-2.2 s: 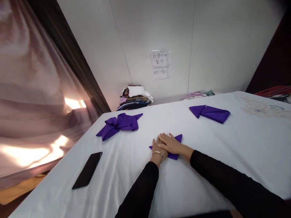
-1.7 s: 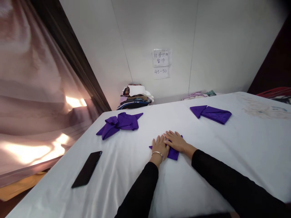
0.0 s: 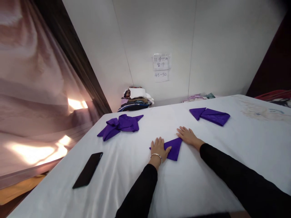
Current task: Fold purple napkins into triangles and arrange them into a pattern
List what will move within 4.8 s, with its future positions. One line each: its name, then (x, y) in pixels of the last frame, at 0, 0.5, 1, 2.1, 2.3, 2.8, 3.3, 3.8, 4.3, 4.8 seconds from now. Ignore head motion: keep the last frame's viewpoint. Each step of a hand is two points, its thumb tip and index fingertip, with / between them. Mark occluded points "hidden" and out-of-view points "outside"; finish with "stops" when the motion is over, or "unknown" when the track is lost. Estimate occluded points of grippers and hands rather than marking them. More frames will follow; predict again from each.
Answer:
left hand: (169, 146)/(163, 139) (168, 147)/(163, 139) (155, 147)/(152, 141) (166, 147)/(158, 141) (170, 144)/(161, 138) (165, 145)/(159, 140) (157, 147)/(154, 142) (167, 144)/(163, 139) (155, 143)/(152, 138) (168, 144)/(164, 138)

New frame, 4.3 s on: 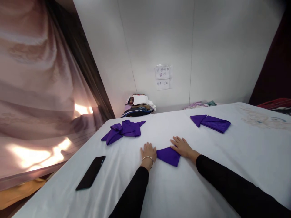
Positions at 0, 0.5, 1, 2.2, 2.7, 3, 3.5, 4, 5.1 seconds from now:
purple napkin folded into a triangle: (170, 155) (170, 155) (168, 155) (174, 156) (171, 156) (172, 155) (172, 153) (168, 147) (168, 147)
left hand: (156, 148)/(153, 143) (169, 150)/(166, 144) (167, 151)/(165, 144) (168, 150)/(164, 145) (154, 158)/(155, 148) (162, 162)/(167, 151) (161, 157)/(165, 150) (158, 148)/(157, 148) (169, 152)/(168, 144)

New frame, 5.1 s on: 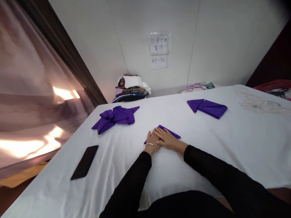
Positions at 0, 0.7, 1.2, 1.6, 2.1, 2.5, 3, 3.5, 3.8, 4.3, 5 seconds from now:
left hand: (163, 139)/(162, 131) (145, 140)/(145, 134) (149, 143)/(150, 139) (142, 142)/(145, 139) (165, 135)/(162, 127) (164, 134)/(162, 127) (163, 135)/(163, 128) (164, 134)/(162, 127) (166, 135)/(163, 127) (165, 136)/(164, 128) (146, 139)/(146, 133)

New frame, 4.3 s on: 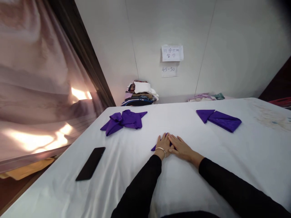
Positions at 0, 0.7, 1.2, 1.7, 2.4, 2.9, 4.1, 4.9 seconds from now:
left hand: (174, 145)/(172, 136) (154, 146)/(153, 139) (155, 151)/(154, 147) (149, 152)/(151, 151) (149, 153)/(152, 151) (176, 145)/(172, 136) (176, 144)/(169, 135) (170, 145)/(169, 135)
right hand: (169, 150)/(168, 136) (169, 152)/(168, 139) (170, 152)/(168, 139) (170, 152)/(168, 139) (169, 152)/(167, 139) (170, 151)/(167, 137) (187, 153)/(183, 143) (166, 144)/(165, 132)

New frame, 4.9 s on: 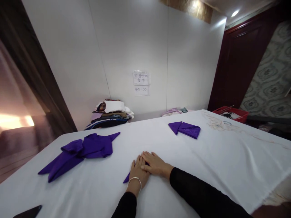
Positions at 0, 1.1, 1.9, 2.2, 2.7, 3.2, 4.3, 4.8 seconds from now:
left hand: (148, 168)/(146, 156) (124, 178)/(121, 170) (135, 185)/(132, 174) (131, 181)/(132, 179) (119, 190)/(122, 188) (155, 166)/(150, 155) (150, 168)/(147, 156) (152, 164)/(145, 156)

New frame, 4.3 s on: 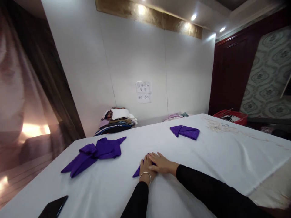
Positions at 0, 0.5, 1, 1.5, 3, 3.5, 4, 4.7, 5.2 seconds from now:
purple napkin folded into a triangle: (149, 166) (150, 162) (152, 160) (157, 157) (196, 126) (192, 126) stops
left hand: (155, 166)/(152, 156) (156, 162)/(149, 156) (148, 158)/(148, 157) (157, 154)/(157, 153) unknown
right hand: (150, 169)/(148, 155) (161, 171)/(158, 156) (163, 169)/(158, 156) (161, 158)/(156, 149) (199, 126)/(198, 126) (196, 126)/(194, 124) (196, 126)/(195, 124) (198, 129)/(197, 127) (200, 131)/(197, 130)

